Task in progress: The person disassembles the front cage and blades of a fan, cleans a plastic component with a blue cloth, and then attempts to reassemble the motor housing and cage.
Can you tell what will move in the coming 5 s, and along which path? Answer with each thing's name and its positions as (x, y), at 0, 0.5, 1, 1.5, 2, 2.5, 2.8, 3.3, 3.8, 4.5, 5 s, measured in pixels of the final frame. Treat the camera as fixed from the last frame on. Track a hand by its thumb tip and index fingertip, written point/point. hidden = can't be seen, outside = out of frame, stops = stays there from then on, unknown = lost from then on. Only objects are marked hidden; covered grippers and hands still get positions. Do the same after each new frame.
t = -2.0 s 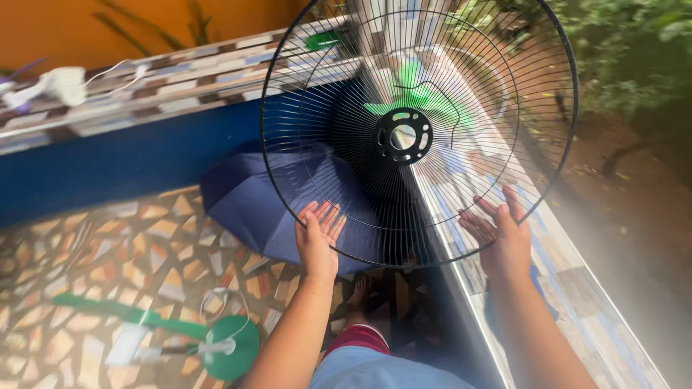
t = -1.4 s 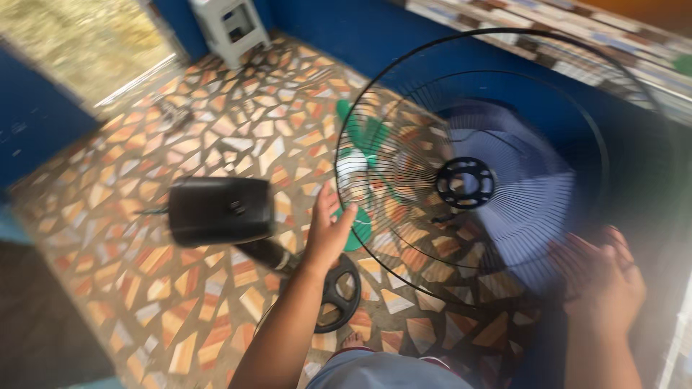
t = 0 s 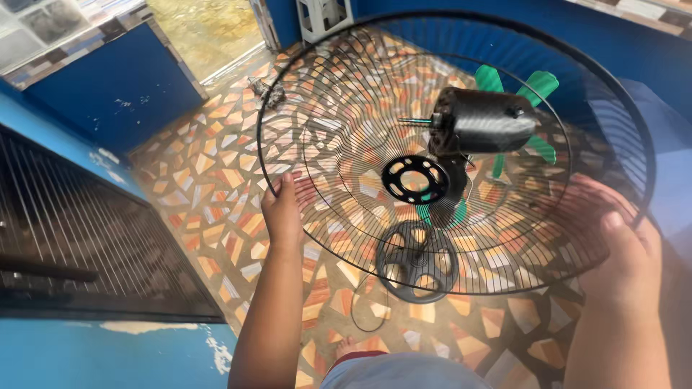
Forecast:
black wire rear fan cage: (415, 179) (419, 143) (435, 139) (465, 163) (470, 157) (465, 147) (463, 147) (475, 148) (478, 144) (479, 141) (480, 152)
left hand: (286, 174)/(299, 174) (324, 101)/(332, 109) (378, 67)/(384, 77) (438, 88)/(441, 98) (446, 84)/(449, 93) (450, 82)/(454, 92) (453, 76)/(460, 63) (451, 166)/(466, 133) (466, 160)/(475, 129) (473, 169)/(482, 123) (475, 178)/(483, 134)
right hand: (611, 220)/(589, 192) (504, 241)/(526, 198) (471, 249)/(497, 226) (467, 269)/(485, 262) (474, 261)/(487, 255) (456, 238)/(490, 236) (477, 251)/(491, 257) (484, 257)/(496, 259) (545, 216)/(586, 215) (536, 188)/(580, 165) (541, 177)/(569, 160)

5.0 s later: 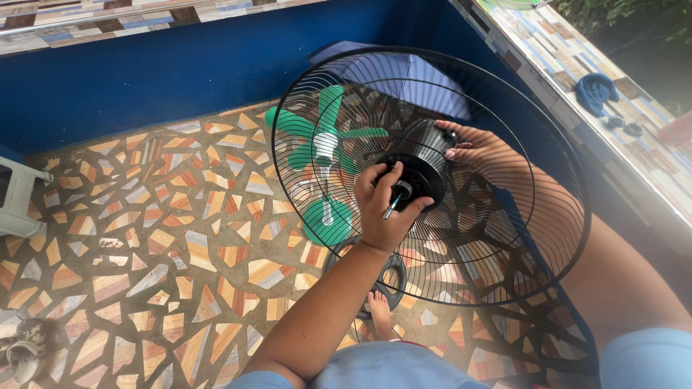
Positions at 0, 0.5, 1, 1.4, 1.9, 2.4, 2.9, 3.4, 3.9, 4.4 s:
black wire rear fan cage: (413, 182) (404, 174) (379, 181) (358, 179) (356, 178) (365, 178) (379, 168) (378, 169) (379, 174) (366, 191)
left hand: (433, 202)/(400, 168) (433, 200)/(401, 156) (304, 188)/(244, 180) (276, 182)/(280, 172) (276, 171)/(269, 156) (396, 197)/(360, 159) (403, 196)/(366, 157) (406, 198)/(363, 159) (404, 203)/(362, 163) (389, 217)/(350, 174)
right hand: (448, 154)/(437, 125) (496, 149)/(496, 119) (534, 152)/(544, 123) (525, 163)/(542, 133) (516, 169)/(530, 146) (532, 182)/(548, 152) (448, 119)/(443, 102) (434, 131)/(430, 112) (436, 135)/(433, 115) (476, 171)/(477, 150)

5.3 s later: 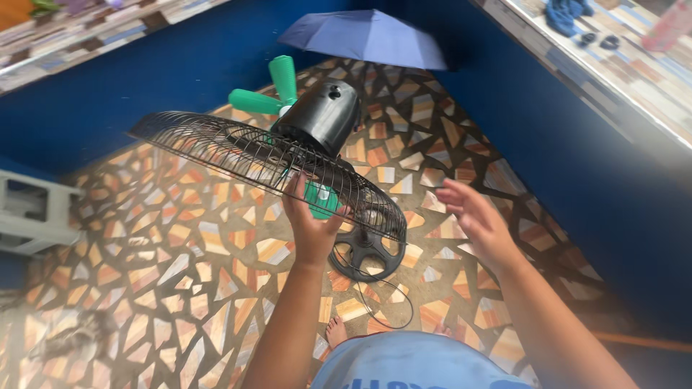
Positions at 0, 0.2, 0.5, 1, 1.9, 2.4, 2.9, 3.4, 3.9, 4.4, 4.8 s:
black wire rear fan cage: (290, 160) (303, 170) (329, 173) (329, 173) hidden hidden hidden hidden hidden hidden hidden
black plastic locking ring: (610, 43) (610, 43) (610, 43) (610, 43) (610, 43) (594, 34) (576, 23) outside outside outside outside
blue cloth: (566, 14) (566, 14) (566, 14) (566, 14) (566, 14) (566, 14) (566, 14) (596, 33) outside outside outside
left hand: (351, 208)/(303, 174) (357, 211)/(308, 183) (353, 228)/(308, 200) (502, 307)/(496, 292) (600, 129)/(592, 130) (589, 74)/(590, 68) (574, 38)/(565, 33) outside/(561, 6) outside outside outside
right hand: (461, 218)/(446, 182) (455, 234)/(443, 193) (470, 231)/(459, 193) (554, 244)/(561, 220) outside outside (634, 29)/(621, 28) (595, 32)/(593, 32) outside outside outside

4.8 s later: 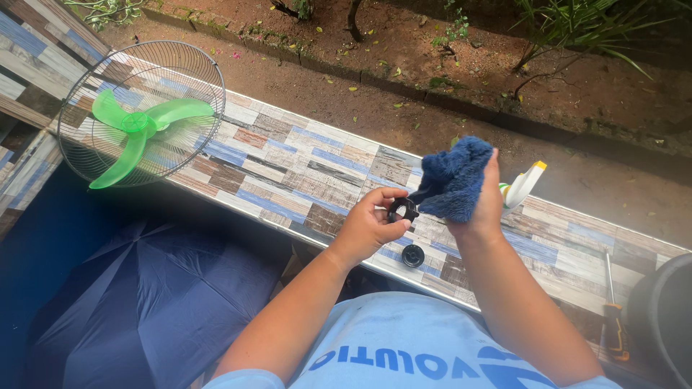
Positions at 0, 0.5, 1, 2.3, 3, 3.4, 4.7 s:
black plastic locking ring: (402, 212) (410, 208) (417, 203) (374, 186) (411, 197) (419, 208) (408, 207)
blue cloth: (454, 179) (417, 203) (457, 175) (436, 190) (457, 184) (435, 187) (432, 202)
left hand: (408, 224)/(405, 192) (417, 230)/(407, 184) (408, 211)/(412, 208) (363, 193)/(365, 184) (400, 196)/(401, 193) (412, 209)/(409, 199) (399, 214)/(401, 198)
right hand: (492, 150)/(458, 147) (436, 177)/(416, 183) (470, 152)/(456, 155) (465, 170)/(438, 164) (479, 153)/(463, 151) (454, 148)/(433, 158) (417, 193)/(429, 183)

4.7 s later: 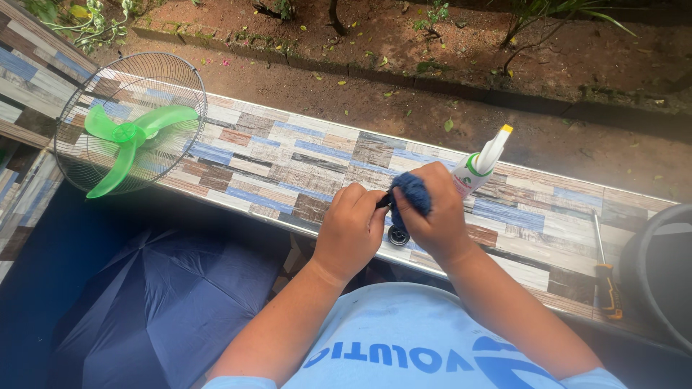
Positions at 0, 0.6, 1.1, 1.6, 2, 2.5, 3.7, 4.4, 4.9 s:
blue cloth: (410, 197) (403, 202) (415, 192) (416, 198) (420, 205) (410, 199) (412, 217) (410, 202) (401, 205)
left hand: (383, 212)/(383, 195) (385, 207)/(386, 191) (387, 207)/(386, 195) (388, 210)/(388, 198) (396, 217)/(393, 204) (384, 208)/(384, 195) (387, 211)/(380, 188) (383, 205)/(383, 191) (381, 208)/(383, 195)
right hand: (399, 190)/(409, 180) (398, 198)/(400, 184) (415, 182)/(419, 170) (414, 174)/(418, 171) (408, 191)/(407, 184) (398, 198)/(402, 184) (404, 195)/(402, 184) (403, 190)/(409, 180) (394, 199)/(402, 190)

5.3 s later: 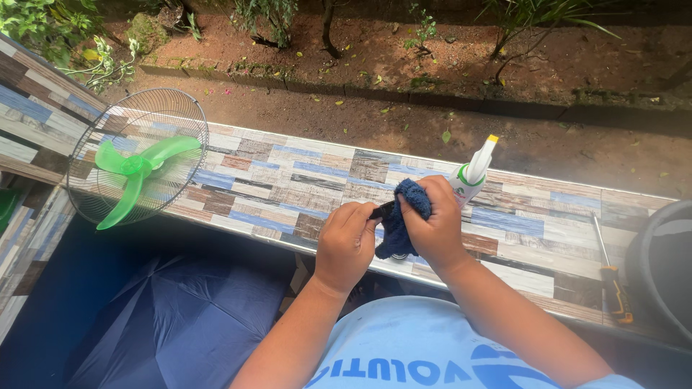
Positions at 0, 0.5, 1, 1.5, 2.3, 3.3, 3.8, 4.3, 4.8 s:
blue cloth: (404, 216) (413, 219) (411, 219) (398, 216) (404, 222) (414, 237) (413, 226) (395, 223) (395, 229)
right hand: (398, 198)/(406, 193) (420, 192)/(412, 185) (399, 218)/(393, 200) (396, 212)/(399, 197) (399, 209)/(405, 201) (412, 214)/(404, 195) (408, 219)/(410, 193) (395, 216)/(396, 204) (392, 222)/(395, 206)

